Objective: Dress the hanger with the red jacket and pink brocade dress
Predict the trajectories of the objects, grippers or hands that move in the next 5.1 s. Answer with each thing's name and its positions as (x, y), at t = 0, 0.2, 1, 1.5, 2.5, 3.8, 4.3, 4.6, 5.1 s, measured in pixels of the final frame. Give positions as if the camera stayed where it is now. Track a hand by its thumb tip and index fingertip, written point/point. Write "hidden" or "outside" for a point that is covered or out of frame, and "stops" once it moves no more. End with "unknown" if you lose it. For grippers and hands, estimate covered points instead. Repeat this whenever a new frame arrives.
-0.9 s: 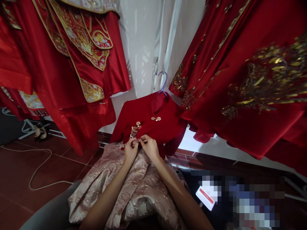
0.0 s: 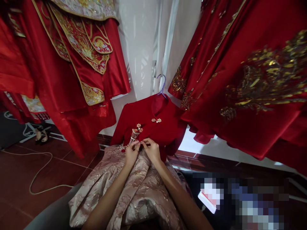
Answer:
left hand: (140, 145)/(140, 142) (140, 145)/(140, 143) (140, 147)/(141, 145) (142, 151)/(143, 145) (143, 148)/(141, 146) (143, 130)/(144, 128) (159, 125)/(160, 125) (161, 120)/(159, 121) (162, 122)/(160, 120)
right hand: (144, 143)/(142, 142) (143, 143)/(142, 142) (143, 146)/(144, 143) (144, 146)/(145, 142) (145, 146)/(146, 144) (155, 152)/(153, 149) (157, 154)/(155, 152) stops

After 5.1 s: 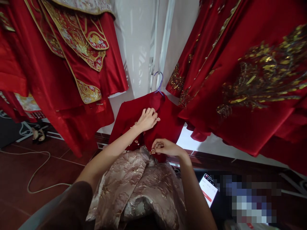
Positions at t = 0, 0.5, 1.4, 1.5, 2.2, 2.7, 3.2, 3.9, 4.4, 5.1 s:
red jacket with floral clasps: (149, 125) (148, 125) (143, 125) (143, 125) (144, 125) (144, 118) (147, 109) (147, 111) (149, 120) (148, 126)
pink brocade dress: (137, 183) (137, 183) (137, 183) (137, 183) (137, 183) (137, 183) (137, 183) (137, 183) (132, 171) (135, 170)
left hand: (159, 120)/(157, 118) (159, 118)/(160, 119) (151, 119)/(152, 116) (151, 119)/(152, 116) (150, 120)/(154, 120) (139, 115)/(143, 103) (125, 114)/(125, 103) (122, 107)/(125, 104) (123, 114)/(123, 115) (134, 105)/(134, 104)
right hand: (154, 151)/(153, 149) (153, 137)/(154, 135) (148, 118)/(150, 111) (149, 118)/(151, 112) (149, 111)/(154, 106) (152, 114)/(167, 110) (169, 115)/(179, 110) (168, 108)/(175, 105) (176, 107)/(180, 115) (180, 109)/(180, 109)

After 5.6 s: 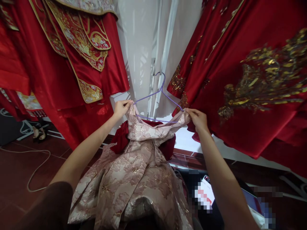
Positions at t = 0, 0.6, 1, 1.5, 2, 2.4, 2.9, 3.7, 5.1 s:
pink brocade dress: (137, 172) (136, 176) (141, 176) (140, 176) (141, 177) (140, 177) (139, 176) (134, 169) (131, 169)
left hand: (132, 103)/(132, 103) (134, 120)/(135, 121) (158, 130)/(156, 130) (148, 133)/(147, 133) (149, 131)/(148, 131) (150, 132)/(148, 132) (162, 136)/(161, 138) (118, 107)/(119, 109) unknown
right hand: (187, 110)/(186, 110) (191, 123)/(191, 124) (192, 127)/(190, 127) (193, 126)/(193, 126) (194, 126)/(194, 126) (193, 126)/(192, 126) (180, 110)/(179, 110) (178, 104)/(177, 103) (177, 104)/(176, 105)

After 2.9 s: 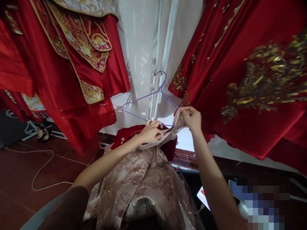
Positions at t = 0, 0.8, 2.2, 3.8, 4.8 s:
red jacket with floral clasps: (135, 134) (135, 134) (135, 134) (121, 129) (130, 123)
pink brocade dress: (141, 176) (138, 170) (138, 170) (137, 172) (136, 172)
left hand: (164, 136)/(163, 138) (119, 107)/(120, 109) unknown
right hand: (181, 110)/(181, 110) (180, 104)/(179, 103) (178, 104)/(177, 104) (179, 104)/(178, 105) (159, 122)/(158, 124)

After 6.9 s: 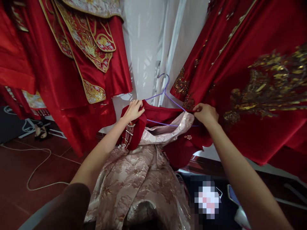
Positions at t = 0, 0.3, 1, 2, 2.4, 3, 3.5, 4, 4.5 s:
red jacket with floral clasps: (157, 119) (157, 118) (159, 120) (157, 117) (154, 126) stops
pink brocade dress: (140, 173) (140, 173) (144, 177) (141, 187) stops
left hand: (143, 109)/(142, 108) (142, 109)/(141, 109) (143, 110)/(142, 109) (143, 112)/(141, 111) (161, 123)/(158, 119) (155, 123)/(154, 122) (157, 126)/(157, 125) (158, 123)/(156, 124) (158, 123)/(157, 124)
right hand: (197, 114)/(194, 110) (197, 116)/(195, 112) (195, 115)/(195, 113) (162, 112)/(166, 119) (160, 115)/(158, 120) (159, 122)/(159, 120) stops

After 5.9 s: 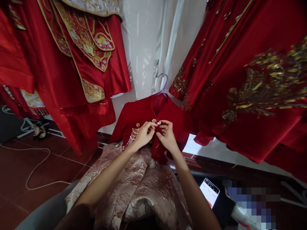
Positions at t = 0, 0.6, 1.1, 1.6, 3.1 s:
left hand: (153, 130)/(158, 127) (158, 138)/(160, 135) (149, 135)/(148, 135) (146, 130)/(140, 123) (139, 126)/(139, 125)
right hand: (157, 132)/(162, 123) (160, 134)/(155, 136) (151, 141)/(150, 133) (154, 139)/(157, 133) (142, 126)/(143, 123)

